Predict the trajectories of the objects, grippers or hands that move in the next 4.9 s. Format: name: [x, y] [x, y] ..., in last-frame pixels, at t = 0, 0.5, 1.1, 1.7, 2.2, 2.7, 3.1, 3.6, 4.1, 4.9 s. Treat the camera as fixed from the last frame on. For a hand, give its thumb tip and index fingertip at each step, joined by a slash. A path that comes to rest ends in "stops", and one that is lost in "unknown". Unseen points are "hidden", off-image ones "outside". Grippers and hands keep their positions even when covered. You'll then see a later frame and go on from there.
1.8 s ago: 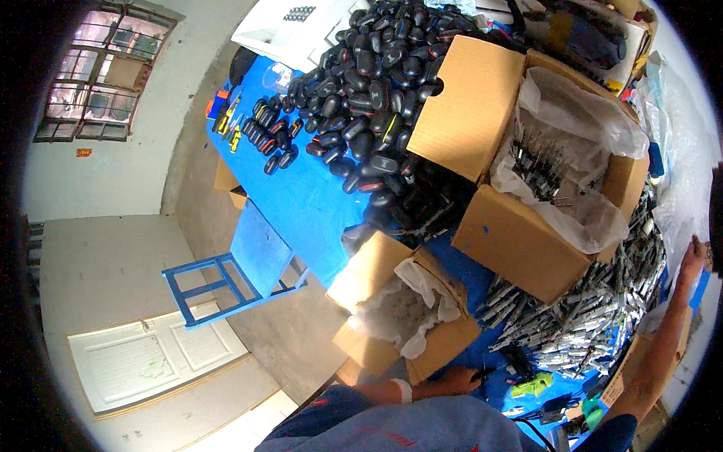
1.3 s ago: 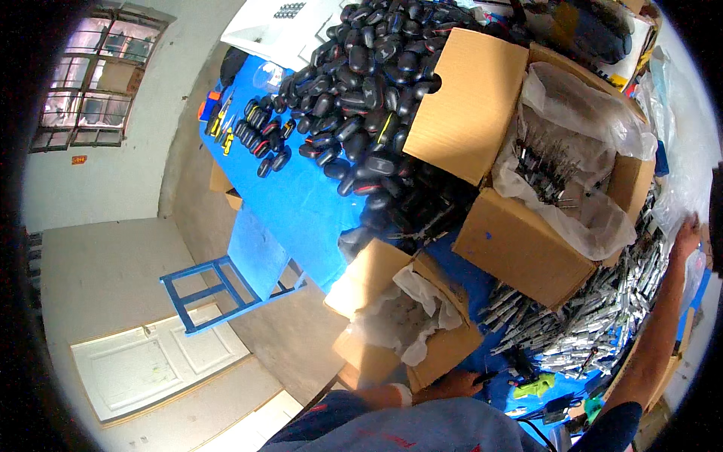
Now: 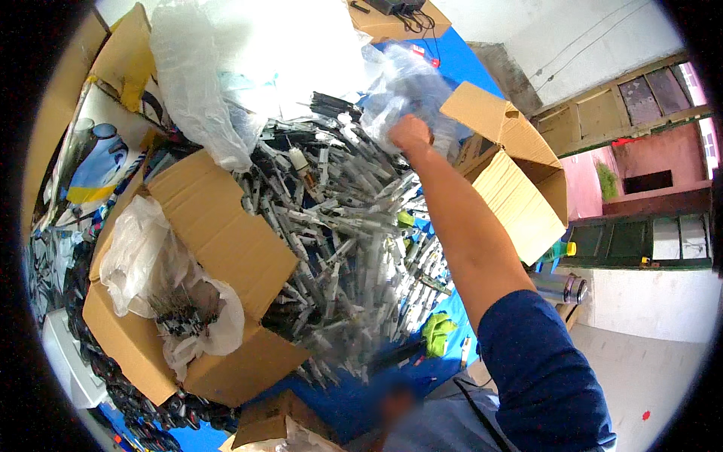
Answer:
dark folding tool with thin metal tip: hidden hidden hidden [404, 396] [396, 391] [390, 392] [383, 403] [374, 397] [392, 395] [395, 399]
small clear plastic bag: [404, 96] [406, 127] [390, 128] [390, 128] [390, 128] [390, 128] [390, 128] [390, 128] hidden hidden
large white plastic bag: [258, 62] [258, 62] [258, 62] [270, 69] [300, 105] stops
left hand: [405, 389]/[403, 395] [407, 387]/[403, 394] [409, 391]/[406, 398] [409, 389]/[405, 397] [399, 385]/[397, 392] [398, 388]/[398, 392] [387, 393]/[388, 394] [388, 393]/[389, 398] [398, 390]/[398, 385] [401, 395]/[397, 391]
right hand: [399, 128]/[408, 122] [382, 126]/[397, 123] [357, 84]/[385, 84] [299, 108]/[313, 104] [359, 222]/[363, 204] [422, 334]/[422, 328] [414, 341]/[415, 333] [436, 394]/[432, 388] [411, 397]/[406, 390] [405, 401]/[402, 398]

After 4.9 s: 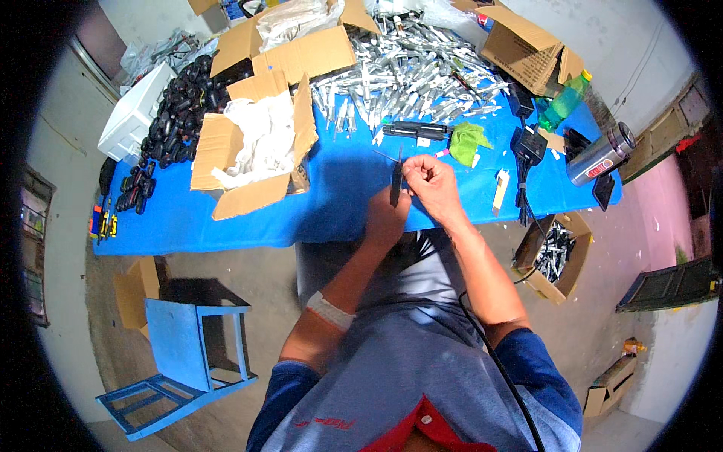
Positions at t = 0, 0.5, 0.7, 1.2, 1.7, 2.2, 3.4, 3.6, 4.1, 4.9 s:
dark folding tool with thin metal tip: [396, 184] [397, 181] [403, 182] [409, 174] [401, 178] [405, 184] [406, 187] [406, 189] stops
left hand: [406, 193]/[404, 198] [406, 195]/[405, 196] [405, 192]/[409, 199] [403, 185]/[413, 202] [399, 189]/[410, 204] [404, 196]/[411, 203] [405, 199]/[412, 208] stops
right hand: [407, 172]/[405, 171] [407, 169]/[406, 172] [409, 168]/[407, 171] [415, 159]/[419, 168] [407, 166]/[407, 168] [409, 169]/[414, 177] [412, 175]/[416, 178] [415, 173]/[415, 178] [409, 175]/[414, 182] [411, 178]/[415, 185]

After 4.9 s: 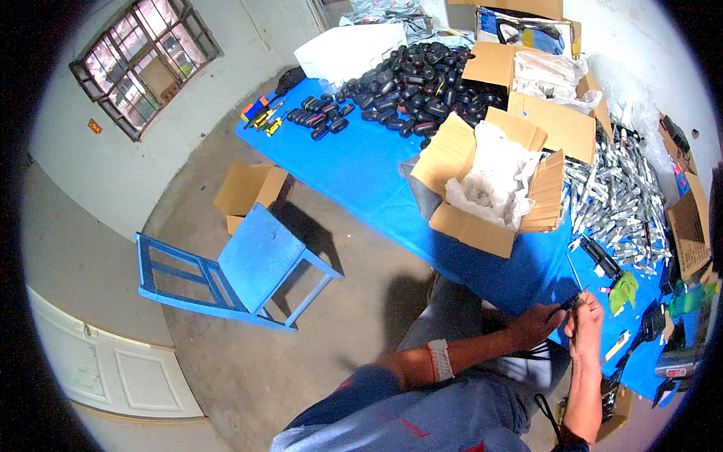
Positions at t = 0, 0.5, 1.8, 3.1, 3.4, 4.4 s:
dark folding tool with thin metal tip: [566, 306] [562, 301] [556, 289] [558, 294] [558, 291] [551, 285]
blue-handled screwdriver: hidden hidden [608, 319] [608, 319] [608, 319] [600, 297]
left hand: [563, 314]/[556, 320] [549, 321]/[549, 317] [550, 288]/[542, 315] [552, 287]/[545, 315] [553, 286]/[548, 311] [552, 302]/[547, 308]
right hand: [579, 299]/[578, 306] [575, 296]/[574, 303] [573, 292]/[567, 289] [572, 294]/[572, 294] [571, 291]/[574, 296] [592, 312]/[600, 306]

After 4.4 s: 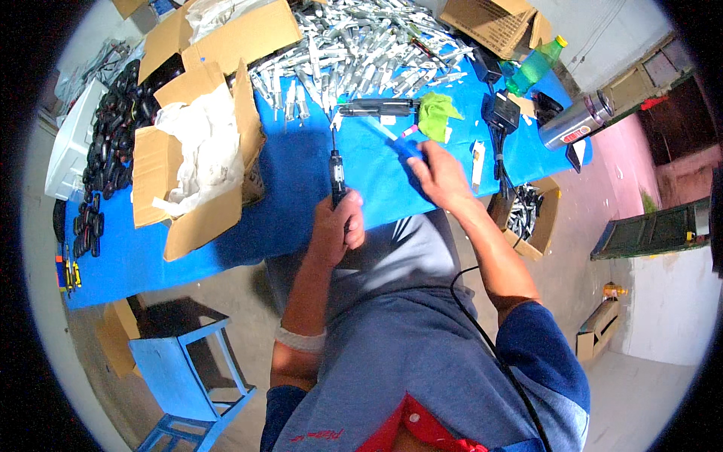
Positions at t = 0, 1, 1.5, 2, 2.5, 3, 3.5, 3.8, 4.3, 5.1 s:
dark folding tool with thin metal tip: [338, 183] [344, 177] [372, 213] [380, 210] stops
blue-handled screwdriver: [402, 147] [434, 197] [460, 201] [448, 208] [444, 210] stops
left hand: [355, 196]/[357, 205] [354, 190]/[365, 202] [379, 224]/[388, 239] [390, 223]/[398, 240] stops
right hand: [414, 162]/[419, 148] [450, 203]/[460, 190] [483, 188]/[485, 187] [478, 187]/[475, 197] [474, 191]/[472, 199] stops

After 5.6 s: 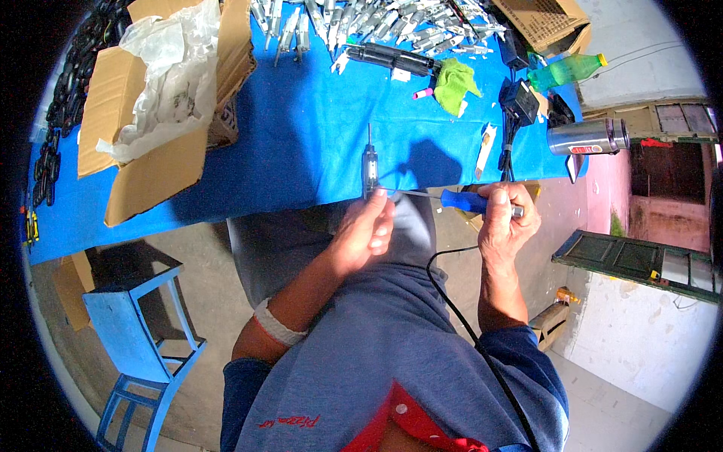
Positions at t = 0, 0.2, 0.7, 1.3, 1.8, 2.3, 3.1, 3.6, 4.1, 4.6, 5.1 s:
blue-handled screwdriver: [455, 200] [453, 200] [453, 201] [448, 213] [443, 219] [443, 218] [442, 217] [442, 217] [441, 216] stops
right hand: [496, 187]/[488, 193] [495, 188]/[485, 194] [492, 190]/[487, 197] [482, 211]/[486, 216] [475, 225]/[478, 223] [476, 224]/[477, 221] [472, 218]/[477, 220] [474, 216]/[476, 219] [472, 216]/[476, 217] [475, 217]/[478, 218] [475, 210]/[479, 211]

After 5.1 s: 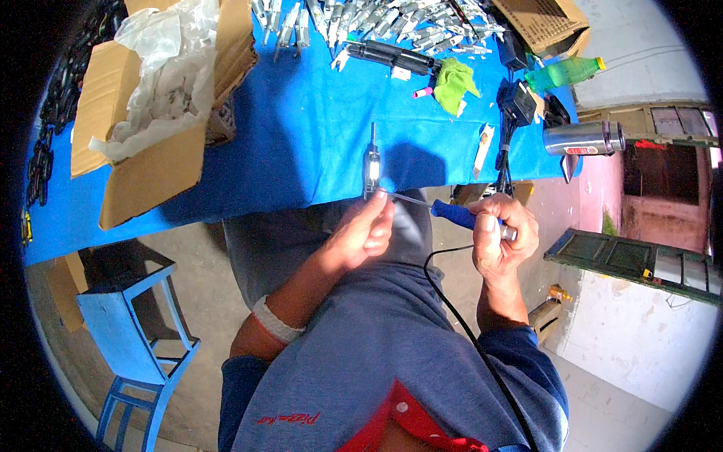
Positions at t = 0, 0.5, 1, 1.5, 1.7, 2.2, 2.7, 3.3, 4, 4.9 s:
blue-handled screwdriver: [445, 211] [440, 196] [427, 195] [413, 193] [418, 203] [430, 219] [425, 215] [425, 216] [423, 214] [424, 195]
right hand: [477, 211]/[481, 212] [500, 189]/[475, 187] [495, 198]/[461, 214] [525, 226]/[472, 231] [512, 253]/[465, 249] [518, 262]/[473, 262] [514, 269]/[467, 265] [510, 274]/[465, 267] [506, 275]/[461, 265] [475, 215]/[439, 213]

